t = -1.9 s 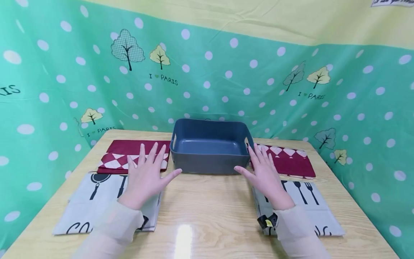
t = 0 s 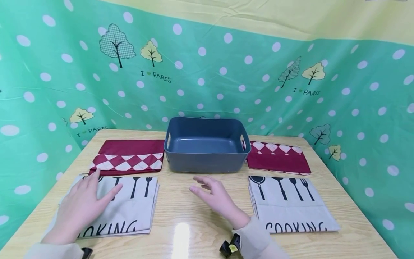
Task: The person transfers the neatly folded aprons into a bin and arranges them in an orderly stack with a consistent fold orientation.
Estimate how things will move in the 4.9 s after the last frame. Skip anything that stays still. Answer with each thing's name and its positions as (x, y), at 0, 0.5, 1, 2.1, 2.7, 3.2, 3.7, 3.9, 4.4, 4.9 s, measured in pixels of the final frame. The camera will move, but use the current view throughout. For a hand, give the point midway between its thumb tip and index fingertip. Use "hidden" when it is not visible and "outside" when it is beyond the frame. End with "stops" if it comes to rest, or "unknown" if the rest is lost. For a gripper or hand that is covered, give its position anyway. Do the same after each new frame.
left hand: (104, 178) (92, 182) (89, 184) (81, 189) (82, 191) stops
right hand: (189, 183) (180, 193) (174, 197) (166, 191) (158, 191) (155, 192) (154, 193) (153, 193) (143, 201) (140, 202)

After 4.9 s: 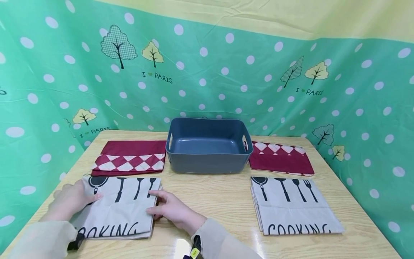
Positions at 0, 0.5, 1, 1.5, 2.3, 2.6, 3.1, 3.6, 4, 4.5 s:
white folded apron with utensil and COOKING print: (111, 206) (111, 207) (111, 209) (114, 209) (122, 201) (124, 197) (129, 192) (136, 188) (147, 183) (159, 176)
left hand: (87, 193) (86, 197) (81, 194) (82, 193) (88, 182) (89, 176) (94, 170) (106, 172) (112, 167) (119, 159)
right hand: (142, 203) (143, 204) (145, 204) (149, 202) (159, 195) (162, 192) (170, 186) (178, 179) (189, 171) (202, 163)

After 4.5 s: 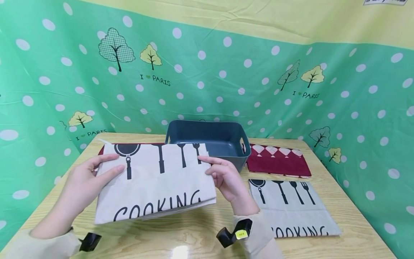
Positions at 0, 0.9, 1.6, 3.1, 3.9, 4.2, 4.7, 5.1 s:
white folded apron with utensil and COOKING print: (157, 178) (181, 166) (196, 158) (203, 153) (202, 141) (204, 136) (206, 129) (207, 126)
left hand: (116, 162) (135, 151) (148, 146) (158, 141) (159, 127) (161, 121) (164, 115) (166, 111)
right hand: (200, 165) (224, 151) (235, 147) (239, 145) (238, 134) (239, 129) (240, 124) (239, 121)

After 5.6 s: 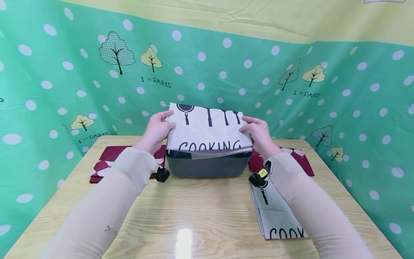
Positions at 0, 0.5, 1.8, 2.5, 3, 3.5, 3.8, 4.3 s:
white folded apron with utensil and COOKING print: (208, 129) (208, 135) (207, 151) stops
left hand: (169, 117) (170, 122) (169, 128) (178, 127) (182, 128) (188, 135) (193, 142) (202, 153)
right hand: (239, 123) (238, 129) (236, 137) (235, 134) (240, 135) (242, 144) (242, 151) (247, 157)

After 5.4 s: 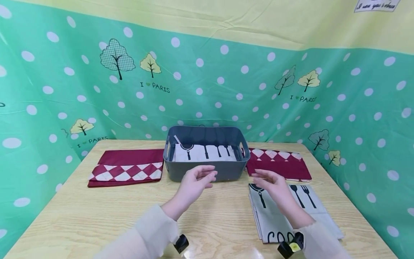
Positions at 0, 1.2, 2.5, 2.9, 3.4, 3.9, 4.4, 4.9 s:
white folded apron with utensil and COOKING print: (279, 213) (279, 213) (279, 213) (279, 213) (279, 213) (279, 213) (279, 213) (288, 214)
left hand: (212, 172) (230, 184) (241, 200) (244, 202) (247, 206) (250, 210) (253, 214) (255, 215)
right hand: (254, 174) (276, 184) (303, 191) (311, 193) (315, 196) (316, 200) (319, 203) (317, 204)

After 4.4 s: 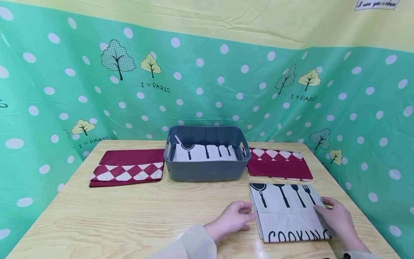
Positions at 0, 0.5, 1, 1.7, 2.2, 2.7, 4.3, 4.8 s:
white folded apron with utensil and COOKING print: (292, 212) (289, 212) (286, 214) (285, 217) (285, 216) (284, 215) (277, 198) (273, 192)
left hand: (254, 213) (255, 215) (253, 215) (254, 218) (255, 219) (255, 215) (244, 193) (239, 186)

